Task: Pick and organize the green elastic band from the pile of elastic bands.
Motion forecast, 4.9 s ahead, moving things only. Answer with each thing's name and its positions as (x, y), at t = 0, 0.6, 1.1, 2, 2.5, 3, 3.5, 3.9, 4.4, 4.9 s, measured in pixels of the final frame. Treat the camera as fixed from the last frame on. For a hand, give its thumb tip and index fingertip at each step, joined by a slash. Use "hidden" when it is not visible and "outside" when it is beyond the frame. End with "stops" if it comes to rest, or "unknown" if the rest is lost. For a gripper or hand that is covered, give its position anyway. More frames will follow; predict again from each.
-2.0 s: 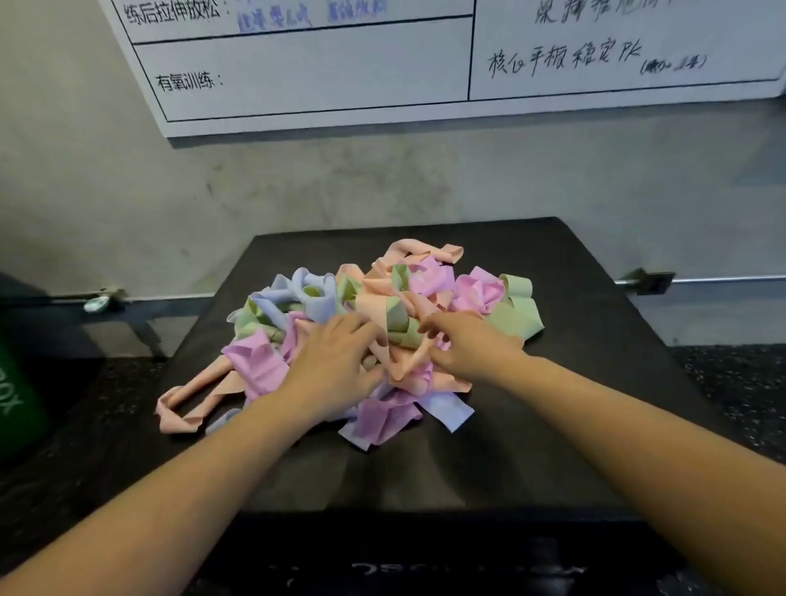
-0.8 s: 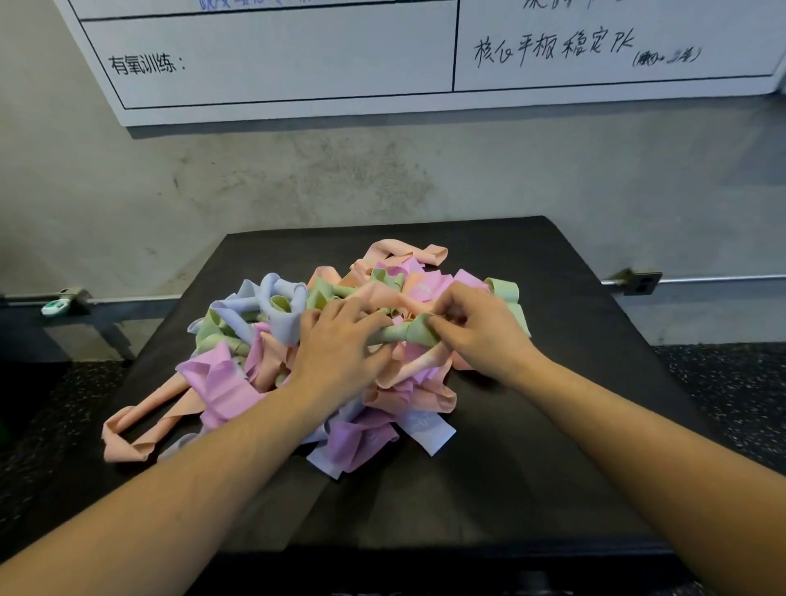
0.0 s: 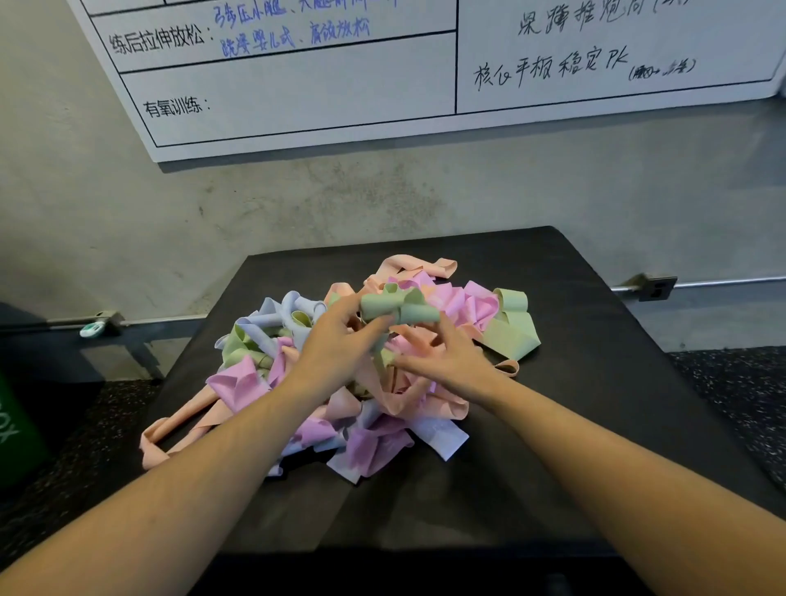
green elastic band: (398, 308) (426, 295) (475, 335) (499, 430) (484, 436) (475, 438) (490, 447) (457, 477) (479, 466) (471, 415)
left hand: (391, 313)/(393, 304) (386, 392)/(374, 338) (477, 340)/(460, 312) (462, 400)/(477, 388) (446, 376)/(447, 384) (401, 363)/(414, 358) (458, 386)/(446, 383) (452, 368)/(459, 359) (507, 393)/(500, 374) (452, 371)/(465, 363)
right hand: (392, 355)/(410, 309) (449, 275)/(450, 268) (461, 352)/(452, 326) (530, 391)/(490, 386) (541, 397)/(509, 395) (506, 457)/(524, 448) (518, 414)/(511, 409) (447, 440)/(446, 405) (492, 372)/(488, 378) (452, 452)/(469, 414)

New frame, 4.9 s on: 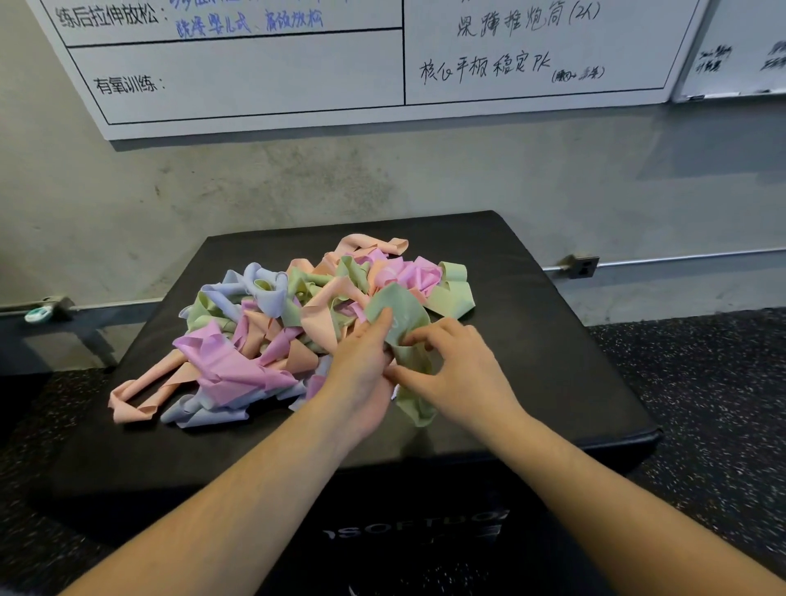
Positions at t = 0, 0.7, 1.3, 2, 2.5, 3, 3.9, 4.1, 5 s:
green elastic band: (403, 344) (392, 335) (388, 363) (437, 372) (411, 365) (402, 355) (413, 376) (416, 376) (412, 358)
left hand: (387, 310)/(400, 307) (363, 303)/(371, 299) (346, 302)/(349, 295) (404, 322)/(418, 326) (370, 308)/(388, 307) (353, 302)/(365, 293) (343, 308)/(351, 303) (339, 303)/(342, 301) (329, 294)/(337, 290)
right hand: (386, 369)/(401, 343) (419, 371)/(439, 368) (412, 380)/(418, 369) (466, 337)/(488, 336) (445, 365)/(456, 361) (417, 375)/(431, 363) (449, 392)/(433, 385) (453, 398)/(455, 371) (462, 394)/(473, 401)

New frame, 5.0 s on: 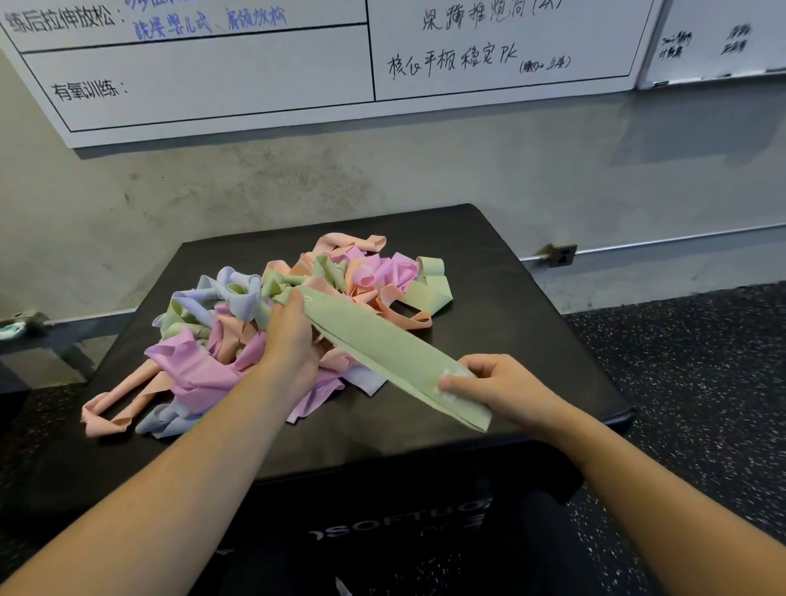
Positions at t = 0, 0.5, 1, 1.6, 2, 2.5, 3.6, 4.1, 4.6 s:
green elastic band: (383, 354) (396, 328) (461, 330) (509, 330) (513, 346) (502, 347) stops
green elastic band: (427, 286) (427, 286) (427, 286) (427, 286) (427, 286) (427, 286) (423, 287) (439, 283) (443, 297)
left hand: (298, 294)/(307, 290) (315, 278)/(311, 275) (407, 279)/(406, 279) (477, 277)/(476, 270) (473, 289)/(470, 278) (434, 303)/(442, 298) (411, 313)/(401, 278) (405, 305)/(392, 278) (422, 312)/(422, 280)
right hand: (433, 387)/(444, 393) (491, 404)/(465, 366) (532, 395)/(519, 381) (531, 402)/(524, 401) (531, 411)/(524, 406) (524, 394)/(516, 383) (417, 294)/(427, 285) (454, 290)/(451, 276) (465, 286)/(447, 261)

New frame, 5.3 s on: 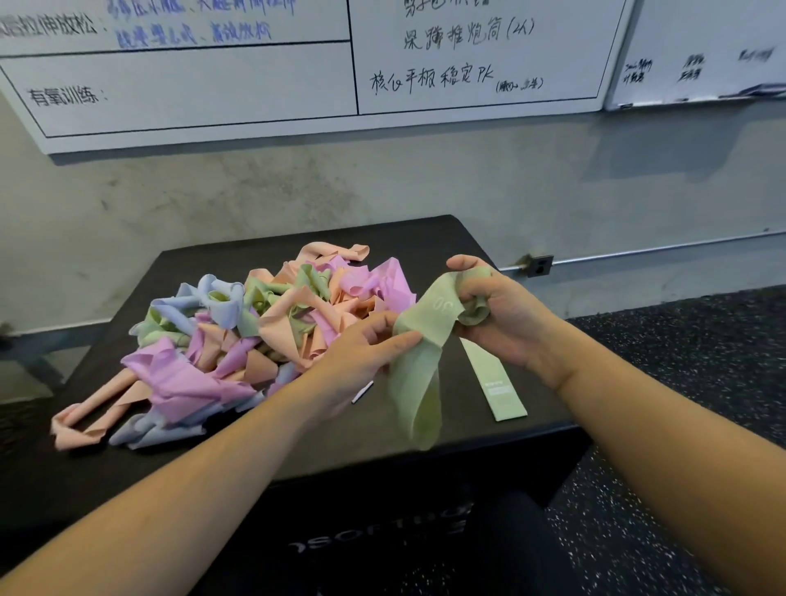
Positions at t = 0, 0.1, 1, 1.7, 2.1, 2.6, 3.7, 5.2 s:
green elastic band: (425, 342) (413, 341) (356, 386) (423, 372) (428, 368) (393, 354) (468, 326) (482, 358)
left hand: (419, 335)/(420, 333) (413, 339)/(412, 334) (353, 323)/(367, 328) (324, 377)/(351, 359) (394, 306)/(407, 303) (408, 285)/(418, 282) (418, 260)/(411, 264) (454, 294)/(454, 290)
right hand: (456, 304)/(446, 268) (451, 314)/(441, 278) (376, 347)/(363, 332) (455, 278)/(449, 276) (413, 270)/(411, 269) (424, 284)/(430, 263) (543, 381)/(520, 368) (515, 416)/(511, 405)

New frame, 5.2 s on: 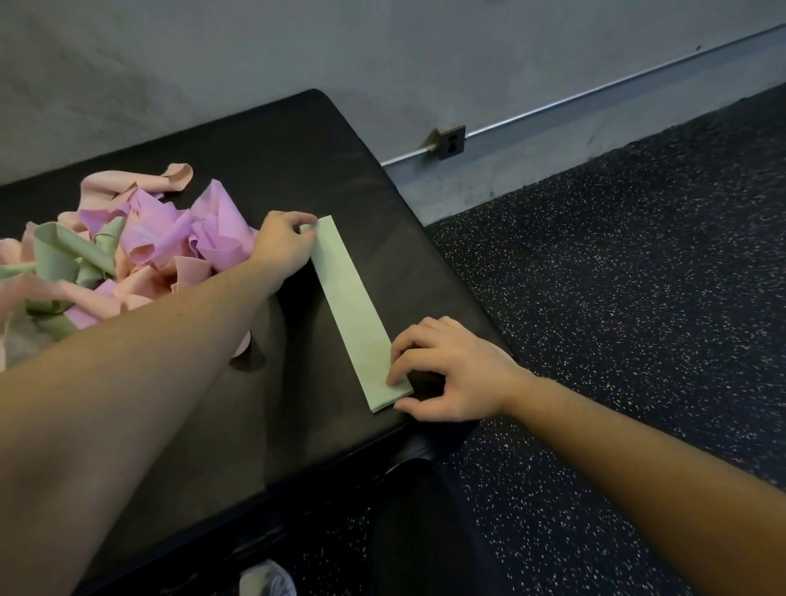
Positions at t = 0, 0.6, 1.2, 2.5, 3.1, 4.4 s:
green elastic band: (355, 313) (357, 274) stops
green elastic band: outside outside outside (35, 293) outside (170, 480)
left hand: (309, 222)/(312, 213) (201, 313)/(211, 304) outside outside outside outside
right hand: (396, 401)/(392, 382) (361, 360)/(359, 351) (146, 431)/(116, 430) outside outside (19, 530)/outside

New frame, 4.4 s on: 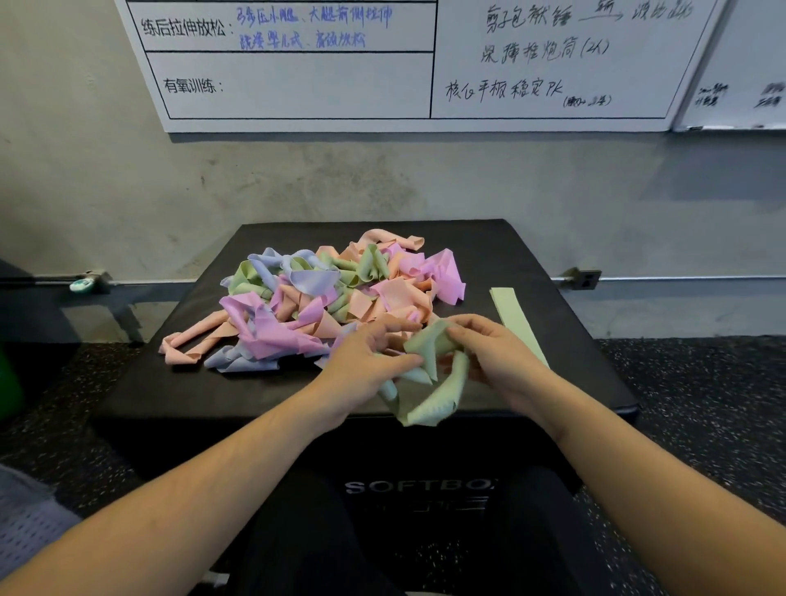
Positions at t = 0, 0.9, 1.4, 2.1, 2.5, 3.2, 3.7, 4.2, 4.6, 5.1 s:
green elastic band: (430, 372) (432, 357) (443, 387) (430, 364) (428, 378) (412, 386) (418, 377) (419, 374) (419, 380) (424, 374)
left hand: (423, 359)/(424, 330) (430, 341)/(433, 330) (417, 334)/(426, 327) (387, 337)/(396, 322) (406, 344)/(419, 347) (378, 363)/(377, 344) (374, 344)/(373, 326) (378, 350)/(371, 343) (369, 337)/(366, 327) (365, 353)/(362, 342)
right hand: (446, 329)/(433, 331) (431, 364)/(436, 355) (427, 371)/(435, 369) (436, 394)/(434, 372) (426, 400)/(436, 383) (464, 393)/(438, 373) (449, 403)/(453, 405) (473, 368)/(453, 362) (454, 418)/(459, 407) (495, 372)/(483, 358)

